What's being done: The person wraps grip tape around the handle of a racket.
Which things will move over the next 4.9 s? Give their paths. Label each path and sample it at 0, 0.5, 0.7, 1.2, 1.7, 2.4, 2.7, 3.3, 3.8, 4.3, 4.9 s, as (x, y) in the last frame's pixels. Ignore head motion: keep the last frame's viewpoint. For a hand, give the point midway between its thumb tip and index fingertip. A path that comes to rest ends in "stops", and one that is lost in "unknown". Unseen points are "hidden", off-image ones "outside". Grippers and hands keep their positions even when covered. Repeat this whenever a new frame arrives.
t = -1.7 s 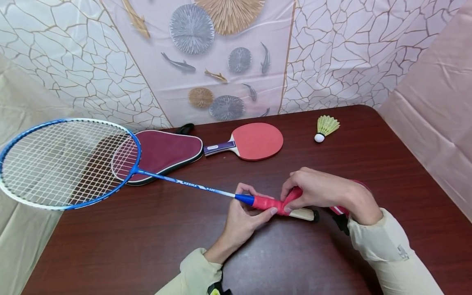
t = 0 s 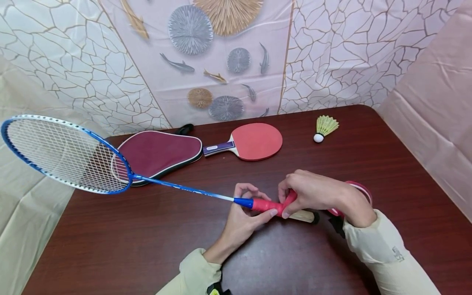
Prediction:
blue and white badminton racket: (153, 180) (152, 181) (152, 181) (154, 174) (157, 161) (145, 162) (145, 165) (149, 156) (152, 144) (142, 151) (143, 148)
red grip tape: (288, 201) (292, 196) (291, 196) (290, 202) (288, 200) (283, 196) (283, 197) (285, 196) (284, 197) (283, 192) (280, 191)
left hand: (269, 200) (269, 201) (269, 201) (269, 202) (267, 201) (258, 192) (258, 190) (258, 190) (263, 190) (259, 188) (253, 185)
right hand: (287, 210) (292, 206) (291, 206) (288, 214) (286, 212) (279, 202) (278, 204) (280, 201) (281, 205) (281, 199) (274, 196)

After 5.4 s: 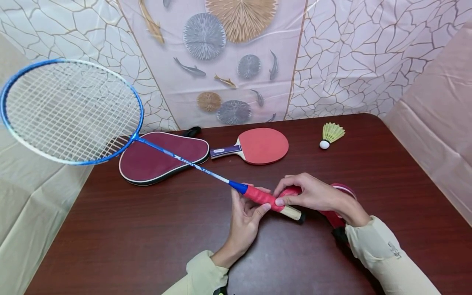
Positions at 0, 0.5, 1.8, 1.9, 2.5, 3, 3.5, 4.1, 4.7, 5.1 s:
blue and white badminton racket: (155, 146) (160, 141) (157, 155) (157, 154) (164, 147) (164, 146) (158, 151) (161, 150) (161, 147) (163, 145)
red grip tape: (288, 194) (289, 195) (289, 197) (289, 197) (288, 203) (290, 204) (289, 203) (288, 203) (292, 197) (291, 197)
right hand: (280, 201) (283, 201) (286, 205) (286, 206) (284, 213) (287, 214) (285, 212) (285, 211) (289, 206) (288, 205)

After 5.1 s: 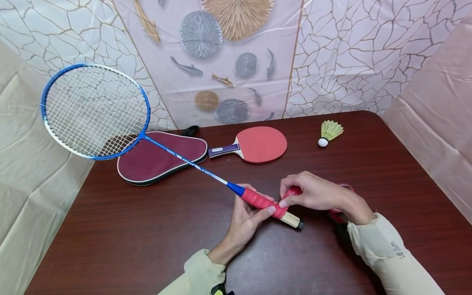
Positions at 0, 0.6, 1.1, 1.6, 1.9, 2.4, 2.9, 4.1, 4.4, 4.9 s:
blue and white badminton racket: (160, 145) (161, 141) (159, 147) (148, 155) (146, 159) (152, 150) (153, 152) (148, 154) stops

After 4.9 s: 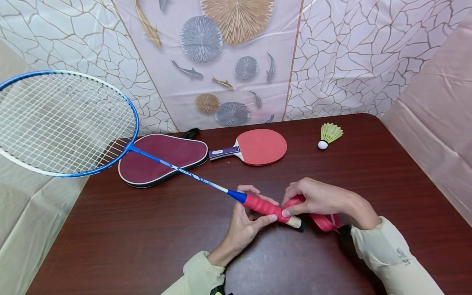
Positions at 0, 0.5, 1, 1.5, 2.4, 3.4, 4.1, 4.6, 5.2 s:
blue and white badminton racket: (150, 157) (149, 160) (142, 165) (148, 149) (144, 161) (141, 162) (147, 152) (158, 137) (132, 175)
left hand: (271, 203) (272, 204) (271, 203) (271, 202) (271, 202) (272, 205) (263, 196) (263, 194) (267, 200)

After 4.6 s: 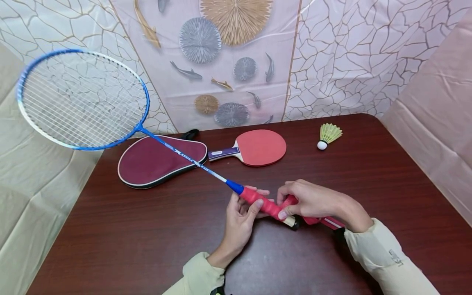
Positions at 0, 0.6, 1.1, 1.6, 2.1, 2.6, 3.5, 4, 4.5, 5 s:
blue and white badminton racket: (157, 138) (131, 176) (134, 175) (131, 176) (132, 173) (133, 173) (135, 170) (142, 154) (136, 160) (138, 158)
right hand: (283, 213) (283, 209) (290, 206) (289, 202) (286, 203) (284, 204) (285, 205) (284, 206) (280, 207) (289, 204)

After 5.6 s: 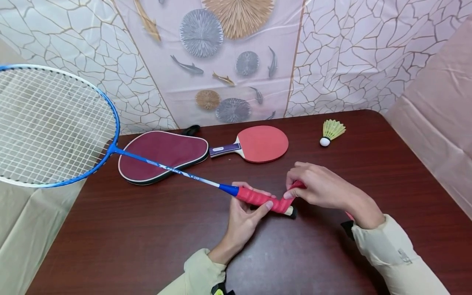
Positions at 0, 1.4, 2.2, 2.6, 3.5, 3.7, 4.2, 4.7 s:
blue and white badminton racket: (136, 157) (140, 155) (167, 122) (149, 153) (149, 157) (150, 156) (150, 156) (144, 158)
red grip tape: (294, 190) (283, 207) (290, 198) (296, 195) (293, 199) (295, 198) (301, 194) (297, 194)
right hand: (292, 195) (285, 205) (286, 207) (289, 202) (290, 207) (292, 207) (297, 201) (293, 201)

